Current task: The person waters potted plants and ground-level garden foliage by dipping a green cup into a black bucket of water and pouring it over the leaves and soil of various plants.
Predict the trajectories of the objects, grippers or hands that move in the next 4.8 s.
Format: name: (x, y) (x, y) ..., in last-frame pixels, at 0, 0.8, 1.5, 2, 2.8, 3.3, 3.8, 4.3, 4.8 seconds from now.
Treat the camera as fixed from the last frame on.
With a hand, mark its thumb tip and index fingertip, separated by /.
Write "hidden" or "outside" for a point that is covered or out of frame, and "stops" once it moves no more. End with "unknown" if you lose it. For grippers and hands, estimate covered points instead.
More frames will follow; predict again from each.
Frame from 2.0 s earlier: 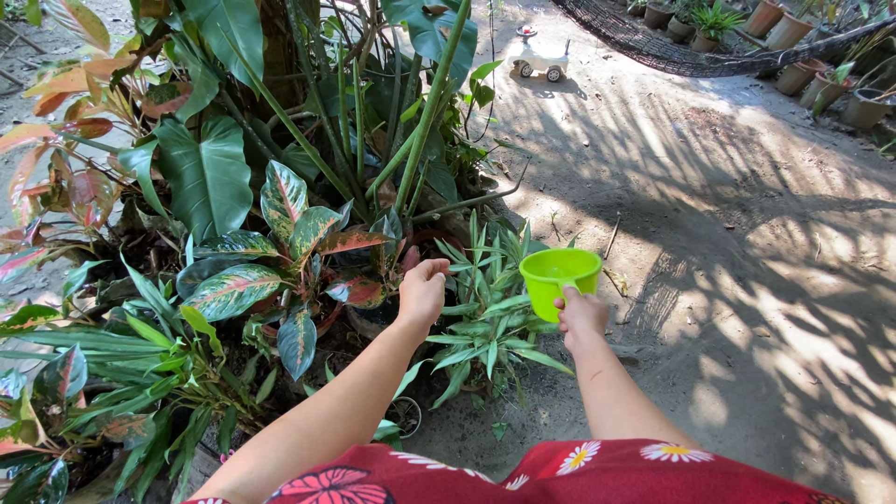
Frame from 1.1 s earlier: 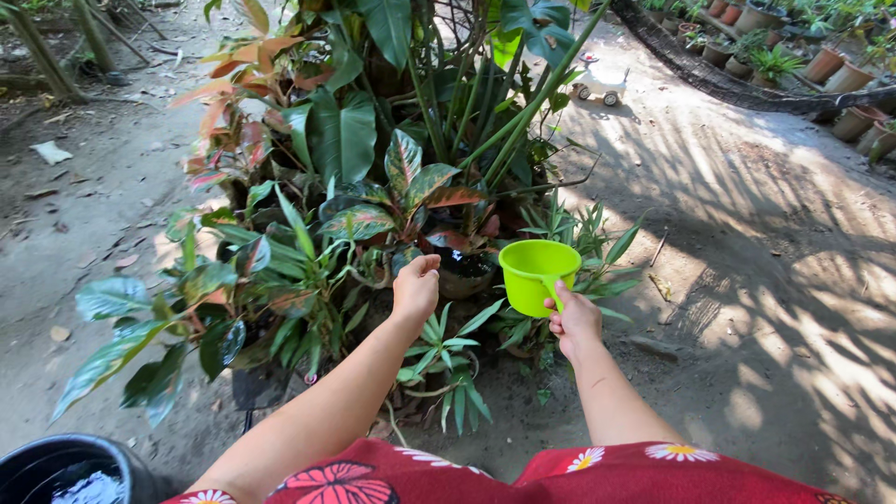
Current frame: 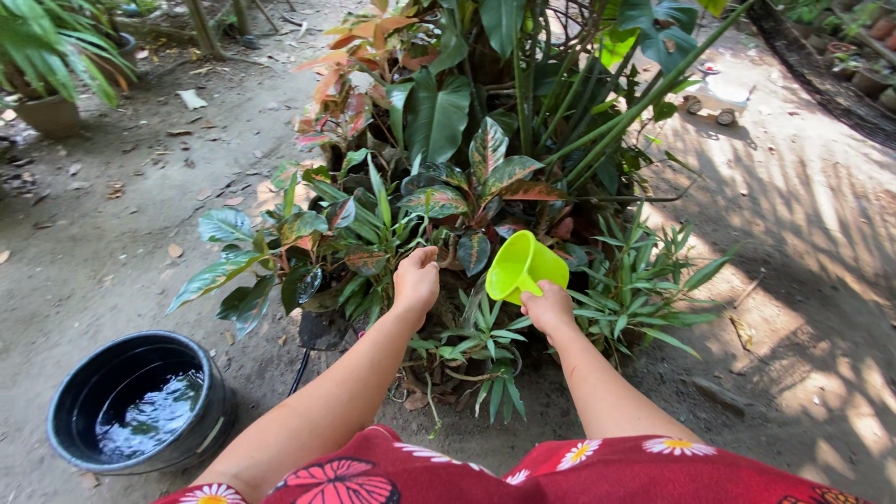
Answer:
green plastic dipper cup: (526, 269) (520, 259) (525, 270) (584, 286) (596, 282) (539, 279) (456, 232) (463, 212) (302, 195)
left hand: (434, 265)/(433, 250) (427, 263)/(427, 248) (429, 268)/(430, 253) (445, 265)/(448, 251) (446, 273)/(448, 258) (385, 272)/(387, 253) (328, 255)/(333, 234) (295, 243)/(301, 223) (223, 251)/(225, 232)
right hand: (526, 298)/(535, 286) (537, 270)/(534, 272) (537, 277)/(533, 279) (571, 305)/(570, 302) (577, 314)/(577, 306) (534, 286)/(537, 287) (446, 281)/(455, 262) (464, 223)/(462, 225) (328, 253)/(327, 238)

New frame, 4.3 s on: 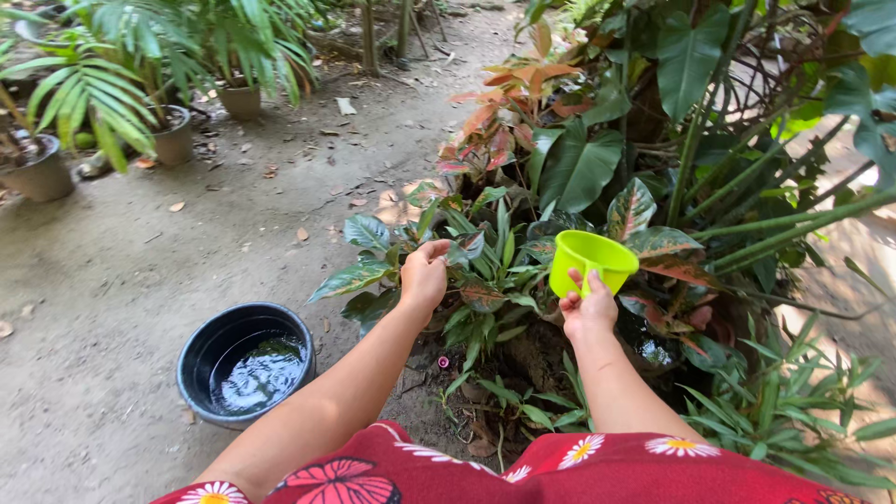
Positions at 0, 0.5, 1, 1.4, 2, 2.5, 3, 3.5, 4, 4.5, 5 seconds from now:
green plastic dipper cup: (592, 265) (448, 219) (353, 203) (353, 206) (363, 261) (343, 317) (347, 333) (340, 309) (328, 219) (301, 195) (373, 248)
left hand: (439, 262)/(445, 245) (377, 255)/(381, 239) (275, 198)/(284, 185) (275, 177)/(282, 166) (284, 178)/(293, 170) (285, 211)/(294, 202) (300, 247)/(309, 240) (317, 237)/(323, 230) (305, 190)/(311, 182) (294, 190)/(299, 177) (352, 227)/(363, 213)
right hand: (591, 276)/(588, 277) (458, 276)/(459, 261) (360, 252)/(362, 247) (357, 243)/(360, 241) (351, 294)/(354, 292) (336, 327)/(338, 331) (344, 340)/(343, 349) (355, 321)/(348, 333) (343, 244)/(340, 252) (307, 222)/(306, 230) (374, 273)/(370, 282)

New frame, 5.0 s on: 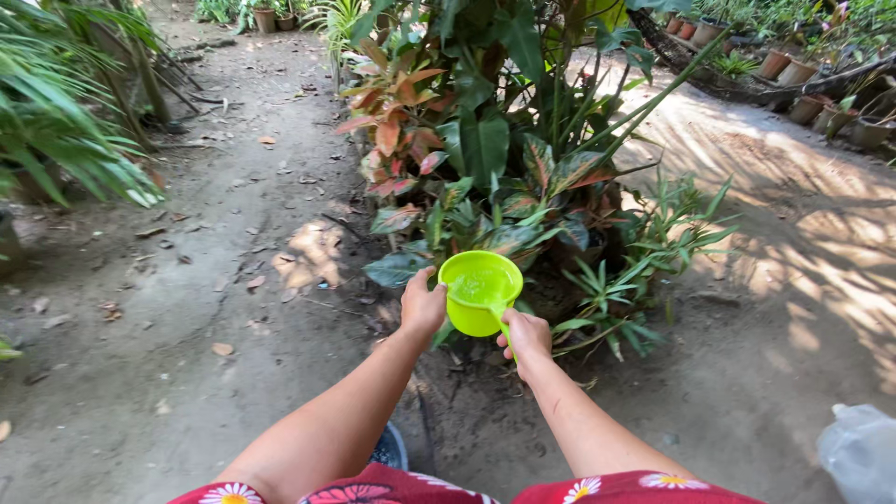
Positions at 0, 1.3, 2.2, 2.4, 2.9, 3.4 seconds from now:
green plastic dipper cup: (480, 291) (554, 252) (548, 249) (521, 229) (375, 255) (171, 300)
left hand: (442, 284)/(431, 267) (496, 233)/(491, 224) (484, 235)/(483, 229) (442, 232)/(440, 223) (289, 283)/(281, 271) (37, 373)/(22, 363)
right hand: (506, 312)/(500, 324) (559, 265)/(567, 277) (559, 261)/(555, 271) (528, 247)/(525, 259) (391, 268)/(392, 279) (205, 305)/(207, 317)

